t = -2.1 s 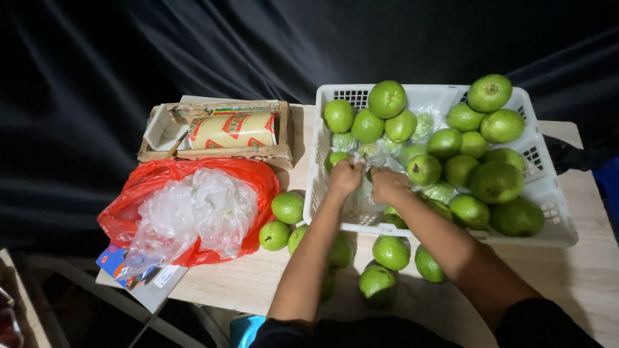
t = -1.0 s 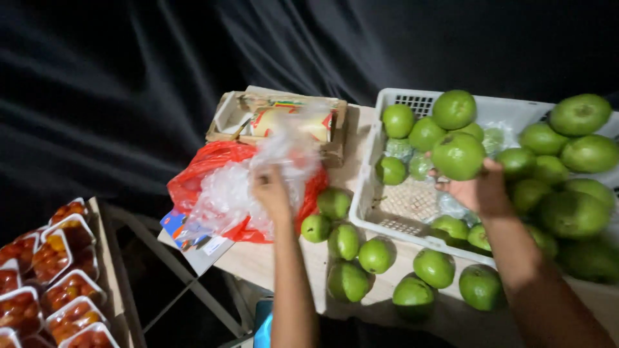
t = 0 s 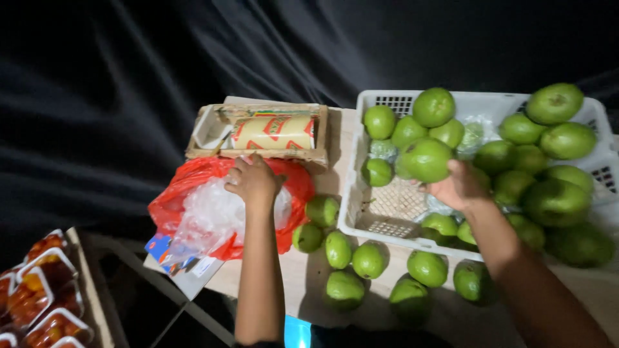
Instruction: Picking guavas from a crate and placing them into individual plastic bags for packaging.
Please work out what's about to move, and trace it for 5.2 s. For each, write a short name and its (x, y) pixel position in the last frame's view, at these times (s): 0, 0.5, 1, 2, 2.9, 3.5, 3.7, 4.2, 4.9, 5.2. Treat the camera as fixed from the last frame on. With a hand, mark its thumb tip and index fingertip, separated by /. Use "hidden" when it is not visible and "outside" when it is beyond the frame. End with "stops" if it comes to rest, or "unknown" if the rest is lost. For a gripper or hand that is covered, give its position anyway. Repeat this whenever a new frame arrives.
green guava: (426, 159) (393, 186) (294, 268) (305, 266) (313, 264) stops
small green guava: hidden hidden hidden hidden (414, 168) (396, 187) (390, 193) (375, 207) stops
green guava: hidden hidden hidden hidden hidden (437, 198) (437, 187) (435, 189) (424, 190) (430, 177)
clear plastic bag: (440, 204) (440, 204) (440, 204) (440, 204) (440, 204) (440, 187) (443, 174) (445, 171) (436, 180) (443, 167)
left hand: (266, 169)/(262, 159) (416, 206)/(372, 166) (307, 269)/(282, 264) (324, 272)/(284, 260) (435, 180)/(404, 148) (410, 213)/(395, 198) (412, 210)/(398, 197) (434, 182)/(430, 178) (426, 169)/(429, 166) (419, 164)/(417, 160)
right hand: (446, 161)/(421, 150) (457, 155)/(403, 166) (460, 145)/(439, 149) (463, 141)/(450, 142) (434, 165)/(427, 150) (452, 184)/(446, 180) (463, 163)/(459, 160) (454, 157)/(451, 152) (451, 169)/(449, 161) (476, 156)/(480, 154)

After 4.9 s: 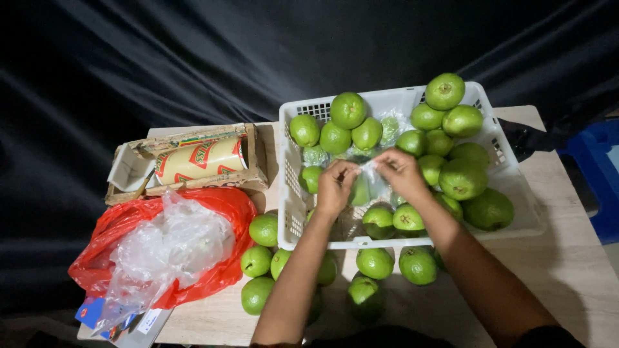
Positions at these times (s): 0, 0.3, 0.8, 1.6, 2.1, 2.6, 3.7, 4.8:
green guava: (359, 191) (361, 178) (357, 192) (355, 195) (357, 186) (359, 179) (365, 163) (354, 200)
clear plastic bag: (367, 180) (370, 167) (361, 178) (368, 173) (357, 175) (348, 177) (245, 169) (190, 220)
left hand: (357, 171)/(358, 168) (349, 168)/(346, 165) (333, 160)/(336, 158) (350, 163)/(353, 168) (354, 166)/(359, 165) (343, 164)/(348, 161) (238, 189)/(219, 189) (215, 220)/(199, 206)
right hand: (378, 166)/(375, 159) (397, 150)/(400, 148) (378, 165)/(376, 164) (396, 149)/(398, 139) (356, 188)/(357, 193) (349, 195)/(357, 186) (363, 176)/(369, 151) (353, 215)/(354, 191)

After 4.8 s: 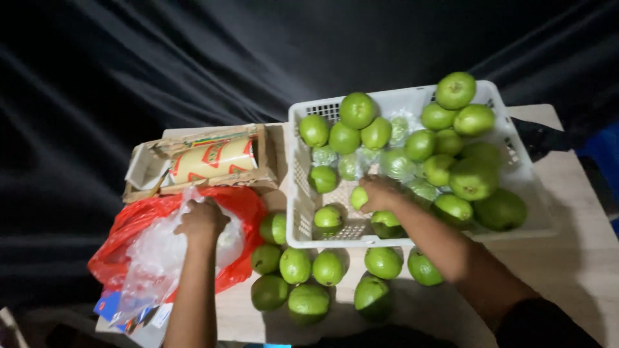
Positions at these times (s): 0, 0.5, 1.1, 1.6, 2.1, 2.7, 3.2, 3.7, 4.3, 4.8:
large green guava: (357, 110) (357, 110) (368, 108) (359, 210) stops
green guava: (314, 130) (314, 130) (314, 130) (314, 130) (314, 130) (320, 131) (339, 182) (328, 185) stops
round green guava: (344, 137) (344, 137) (344, 137) (344, 137) (344, 137) (344, 137) (344, 137) (344, 137) (347, 133) (261, 185)
green guava: (376, 132) (376, 132) (376, 132) (376, 132) (376, 132) (376, 145) (372, 152) (371, 157) (373, 157) (366, 156)
left hand: (225, 215)/(210, 201) (349, 137)/(330, 108) (383, 131)/(361, 96) (372, 230)/(356, 200) (362, 209)/(350, 197) (316, 128)/(320, 118) (348, 202)/(330, 169) (347, 174)/(333, 162) (348, 147)/(340, 125) (270, 202)/(231, 173)
right hand: (360, 212)/(362, 188) (361, 214)/(358, 183) (367, 198)/(368, 183) (373, 183)/(373, 181) (373, 184)/(373, 183) (374, 164)/(397, 137) (367, 172)/(382, 138) (368, 172)/(381, 146) (364, 174)/(381, 145) (362, 174)/(372, 143)

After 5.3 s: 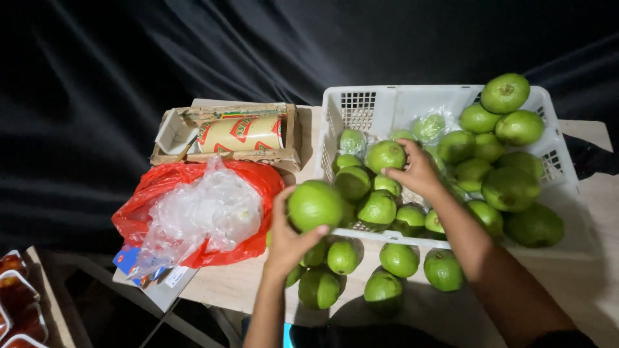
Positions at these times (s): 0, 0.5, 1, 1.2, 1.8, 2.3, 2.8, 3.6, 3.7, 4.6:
round green guava: (315, 207) (353, 203) (355, 204) (344, 201) stops
green guava: (386, 157) (399, 149) (402, 146) (413, 138) (424, 131) (410, 148) (399, 162) (402, 152) (401, 148) hidden
guava wrapped in plastic: (378, 160) (378, 160) (378, 160) (378, 160) (396, 143) (443, 102) (452, 111) stops
green guava: (351, 142) (351, 142) (351, 142) (351, 142) (351, 142) (351, 142) (351, 142) (348, 133) (348, 133) (317, 125)
clear plastic bag: (352, 141) (352, 141) (352, 141) (352, 141) (352, 141) (352, 141) (352, 141) (350, 132) (351, 132) (334, 127)
left hand: (326, 232)/(294, 189) (359, 231)/(347, 186) (359, 230)/(340, 190) (346, 207)/(343, 200) (389, 152)/(385, 132) (464, 107)/(429, 86) (454, 103)/(436, 95) (361, 145)/(351, 131) (361, 145)/(352, 131) (310, 124)/(301, 121)
right hand: (387, 175)/(399, 144) (395, 164)/(413, 139) (397, 159)/(416, 134) (405, 150)/(430, 129) (411, 146)/(443, 125) (394, 171)/(410, 146) (393, 174)/(405, 146) (391, 164)/(411, 150) (390, 160)/(410, 146) (349, 152)/(356, 140)

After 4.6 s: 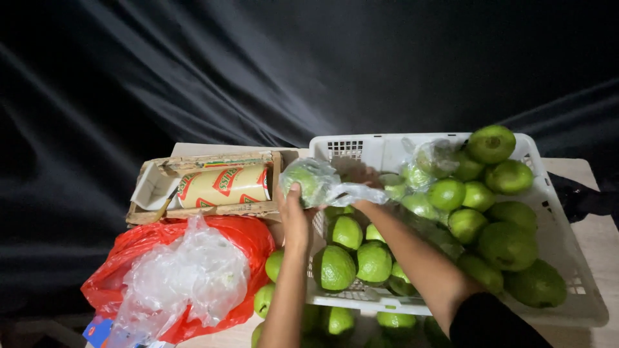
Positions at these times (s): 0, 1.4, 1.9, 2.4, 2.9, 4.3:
green guava: (304, 183) (392, 213) (393, 217) (396, 213) (391, 218) (410, 221)
clear plastic bag: (321, 185) (394, 196) (401, 206) (403, 196) (394, 200) (413, 199)
left hand: (296, 181)/(287, 173) (373, 188)/(377, 187) (383, 193)/(384, 188) (383, 195)/(380, 195) (378, 186)/(380, 186) (400, 204)/(399, 199)
right hand: (338, 192)/(344, 178) (385, 212)/(400, 192) (401, 199)/(399, 197) (426, 186)/(426, 183) (402, 198)/(407, 184) (442, 176)/(442, 180)

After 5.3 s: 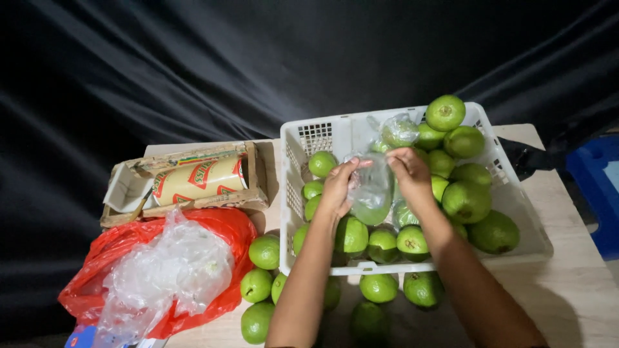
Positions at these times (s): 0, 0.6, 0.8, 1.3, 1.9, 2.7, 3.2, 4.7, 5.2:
green guava: (370, 206) (377, 195) (379, 192) (384, 183) (374, 158) (343, 180) (341, 183) (344, 191) hidden
clear plastic bag: (369, 184) (388, 181) (393, 190) (373, 182) (221, 188) (190, 242) (191, 241) hidden hidden
guava wrapped in plastic: hidden hidden hidden hidden (389, 183) (389, 183) (389, 183) (358, 160) (366, 180)
left hand: (359, 158)/(370, 161) (399, 142)/(403, 155) (404, 147)/(410, 159) (366, 151)/(372, 158) (176, 178)/(193, 170) (202, 242)/(204, 238) (194, 246)/(195, 240) (345, 173)/(332, 169) (350, 164)/(353, 159)
right hand: (393, 161)/(394, 153) (387, 179)/(380, 189) (381, 185)/(376, 185) (384, 205)/(393, 190) (371, 173)/(391, 136) (342, 199)/(346, 163) (339, 200)/(343, 167) (360, 188)/(380, 136) (384, 168)/(383, 165)

